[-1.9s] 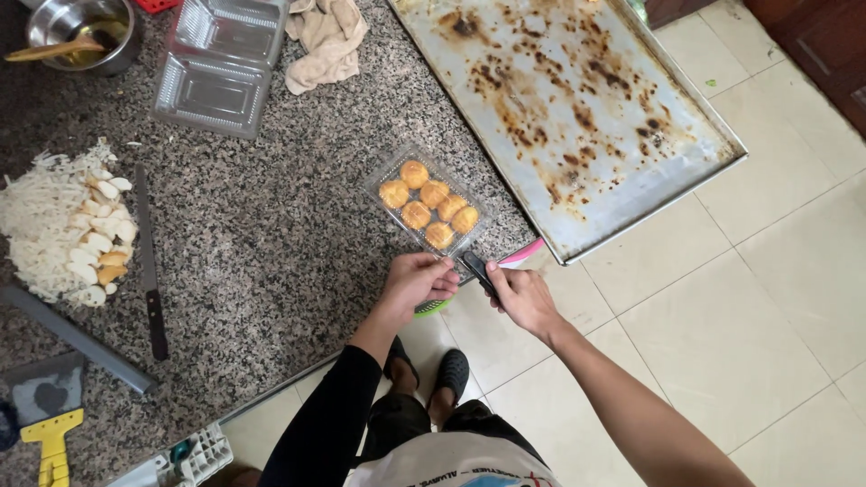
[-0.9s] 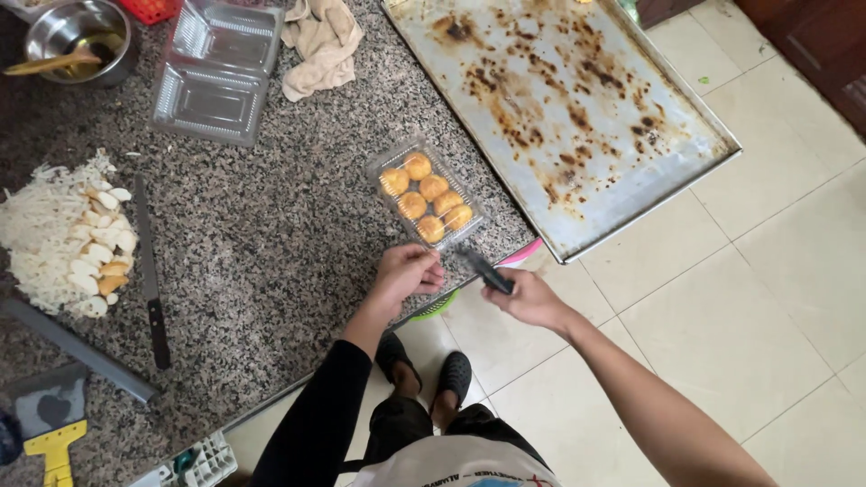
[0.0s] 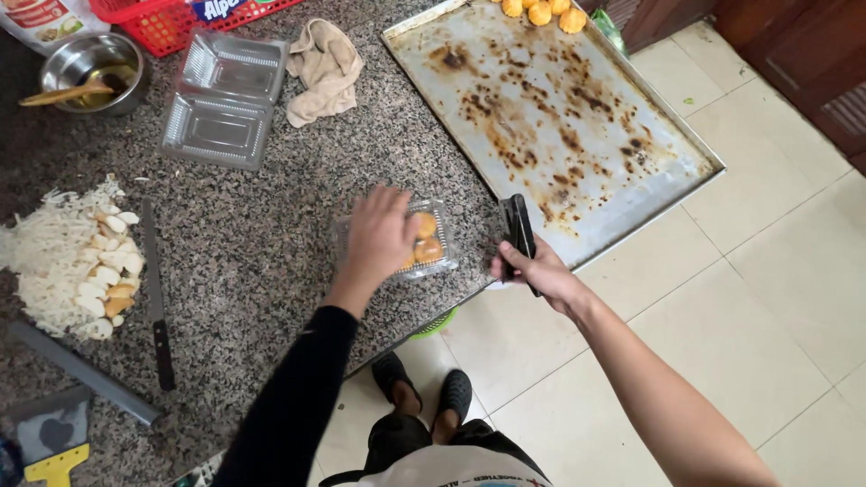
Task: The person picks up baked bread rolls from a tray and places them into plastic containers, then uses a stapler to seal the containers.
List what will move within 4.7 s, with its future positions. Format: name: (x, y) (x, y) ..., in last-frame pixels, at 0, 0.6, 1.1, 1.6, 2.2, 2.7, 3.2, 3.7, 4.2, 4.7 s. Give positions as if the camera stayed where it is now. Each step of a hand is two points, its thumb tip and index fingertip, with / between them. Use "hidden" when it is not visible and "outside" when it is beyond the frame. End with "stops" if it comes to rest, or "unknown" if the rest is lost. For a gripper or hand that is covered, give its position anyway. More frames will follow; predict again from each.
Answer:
clear plastic box filled with rolls: (399, 242) (401, 261) (402, 264) (400, 262) (400, 263) (386, 262) (359, 249) (336, 259) (171, 380) outside
black stapler: (518, 238) (514, 269) (490, 290) (483, 290) (479, 287) (491, 279) (445, 216) (454, 242) stops
left hand: (418, 214)/(407, 191) (454, 236)/(452, 242) (461, 255)/(456, 258) (453, 263)/(449, 270) (451, 265)/(450, 272) (442, 228)/(438, 241) (343, 240)/(317, 250) (326, 255)/(304, 254) (167, 374)/(154, 344) outside
right hand: (506, 244)/(500, 244) (534, 243)/(505, 280) (504, 278)/(511, 312) (493, 279)/(501, 306) (487, 276)/(499, 306) (493, 275)/(496, 301) (438, 233)/(462, 210) (396, 254)/(404, 237) (276, 337)/(267, 312) outside

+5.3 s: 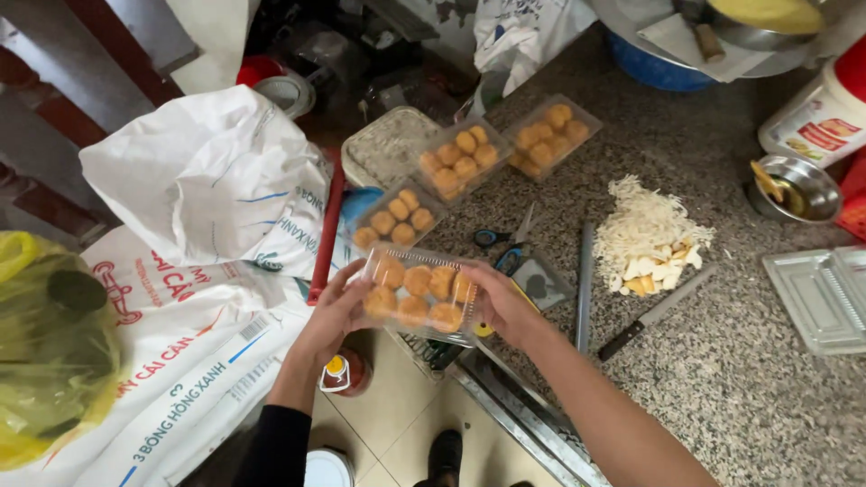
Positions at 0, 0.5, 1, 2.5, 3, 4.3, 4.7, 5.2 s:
clear plastic box filled with rolls: (417, 292) (401, 239) (396, 218) (475, 267) (475, 267) hidden hidden hidden
stack of open clear plastic boxes: (820, 298) (820, 298) (820, 298) (820, 298) (820, 298) (860, 283) (848, 284) outside
left hand: (361, 277)/(365, 261) (381, 271)/(349, 257) (360, 214)/(360, 217) (749, 351)/(754, 299) outside outside outside outside
right hand: (468, 272)/(451, 268) (426, 286)/(433, 271) (495, 256)/(487, 257) (714, 308)/(648, 296) outside outside outside outside

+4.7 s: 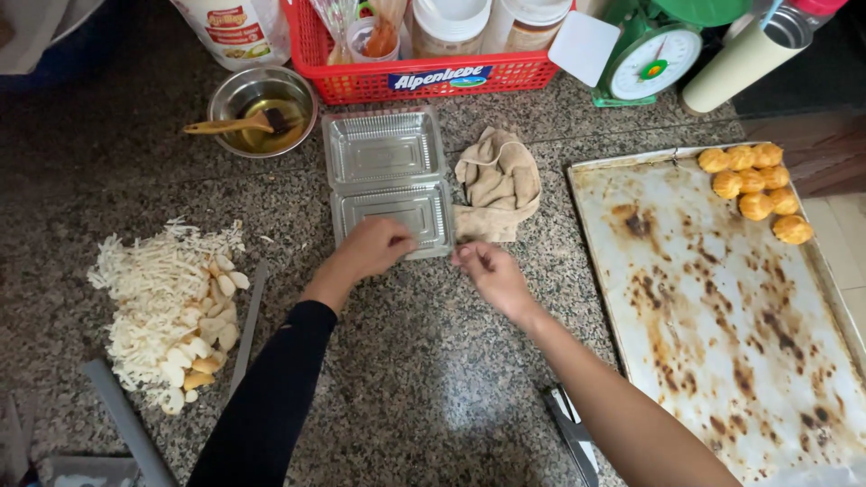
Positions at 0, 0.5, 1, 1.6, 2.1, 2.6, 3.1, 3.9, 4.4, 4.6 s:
single clear clamshell box: (388, 184) (391, 189) (387, 201) (369, 178) (476, 245) (540, 319) (570, 312) (570, 312) (570, 312) (541, 318)
golden bread roll: (792, 229) (792, 229) (792, 229) (792, 229) (792, 229) (792, 229) (792, 229) (798, 246) (634, 243) (541, 259)
left hand: (416, 249)/(404, 249) (414, 224)/(414, 222) (417, 221)/(419, 218) (377, 174)/(374, 176) (483, 338)/(504, 321) (580, 419)/(586, 393) (684, 267)/(685, 248) (707, 236)/(708, 224) (563, 219)/(562, 204) (495, 239)/(490, 227)
right hand: (461, 249)/(451, 255) (445, 225)/(465, 222) (444, 218)/(447, 206) (395, 288)/(391, 243) (570, 218)/(538, 213) (656, 284)/(638, 280) (763, 272)/(753, 262) (816, 244)/outside (658, 246)/(663, 227) (552, 265)/(556, 239)

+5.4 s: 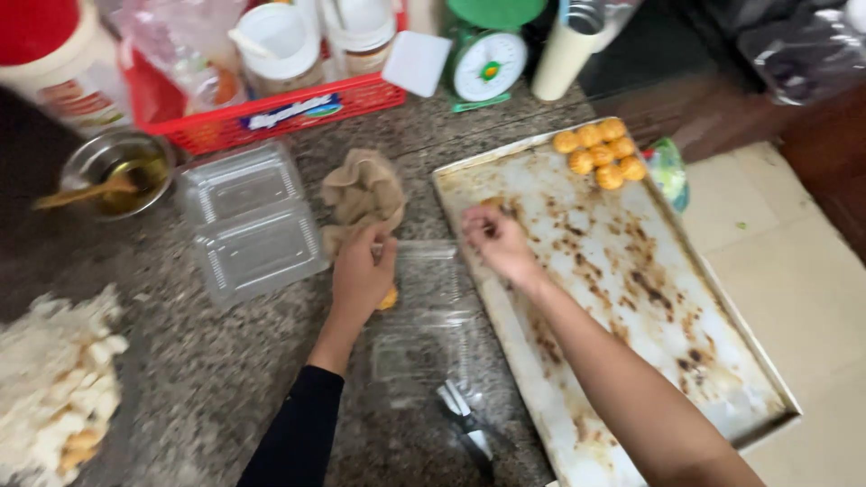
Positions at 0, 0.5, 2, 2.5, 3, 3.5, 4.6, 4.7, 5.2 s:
golden bread roll: (609, 177) (605, 159) (411, 294) (417, 291) (417, 291) (417, 291) (410, 306) stops
golden bread roll: (566, 141) (566, 141) (566, 141) (566, 141) (566, 141) (556, 141) (437, 304) stops
left hand: (395, 241)/(385, 227) (532, 199)/(529, 190) (372, 274)/(365, 259) (432, 228)/(427, 217) (526, 185)/(520, 174) (490, 179)/(487, 168) (419, 317)/(411, 287) stops
right hand: (462, 229)/(459, 220) (602, 167)/(634, 142) (411, 297)/(412, 277) (482, 223)/(482, 212) (599, 154)/(608, 132) (556, 146)/(570, 115) (441, 322)/(429, 292) stops

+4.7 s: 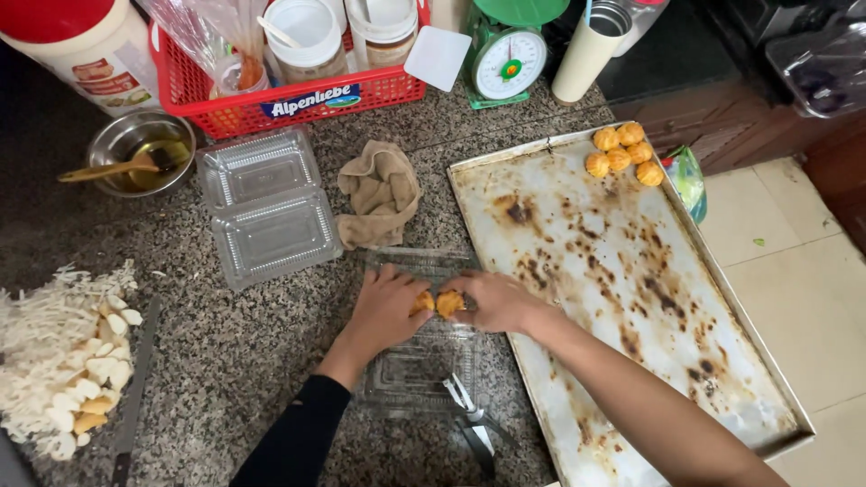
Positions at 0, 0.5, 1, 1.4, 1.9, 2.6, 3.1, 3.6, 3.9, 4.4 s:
golden bread roll: (649, 173) (649, 173) (649, 173) (649, 173) (649, 173) (664, 159) (479, 209) (380, 275) stops
left hand: (428, 316)/(425, 287) (424, 314)/(424, 291) (429, 309)/(427, 284) (430, 294)/(426, 274) (555, 216)/(557, 205) (536, 204)/(538, 194) (390, 232)/(387, 216) (359, 287)/(351, 268) (358, 283)/(351, 264) (420, 224)/(417, 210)
right hand: (451, 323)/(443, 292) (453, 321)/(443, 292) (458, 317)/(445, 291) (500, 254)/(493, 237) (655, 177)/(672, 153) (662, 161)/(686, 140) (482, 209)/(492, 196) (372, 280)/(390, 268) (371, 275)/(383, 271) (532, 194)/(532, 190)

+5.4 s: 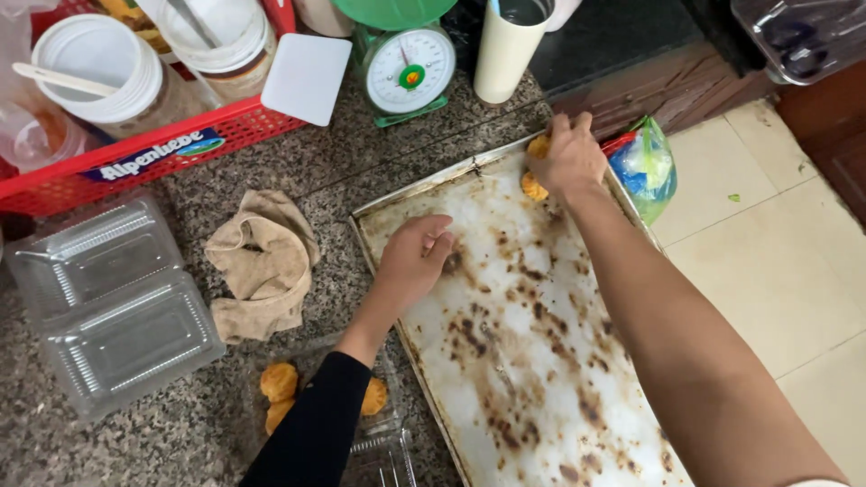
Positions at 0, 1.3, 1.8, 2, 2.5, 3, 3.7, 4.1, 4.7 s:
single clear clamshell box: (336, 426) (330, 458) (339, 463) (327, 437) stops
golden bread roll: (540, 146) (304, 403) (308, 393) (308, 393) (308, 393) (308, 393) (308, 393) (308, 393) hidden
golden bread roll: (534, 187) (534, 187) (534, 187) (534, 187) (534, 187) (532, 197) (473, 217) (421, 255) (338, 321)
golden bread roll: (546, 176) (546, 176) (546, 176) (546, 176) (546, 176) (546, 176) (528, 193) (455, 252) (365, 313)
left hand: (450, 234)/(450, 221) (220, 437)/(214, 412) (235, 404)/(223, 381) (271, 371)/(264, 348) (494, 261)/(490, 228) (547, 217)/(542, 176) (494, 234)/(476, 194) (430, 292)/(414, 248) (334, 389)/(308, 339)
right hand: (523, 162)/(561, 123) (274, 449)/(304, 403) (341, 380)/(347, 370) (416, 333)/(414, 325) (602, 230)/(617, 197) (587, 150)/(601, 125) (531, 210)/(533, 179) (468, 271)/(455, 245) (350, 352)/(338, 327)

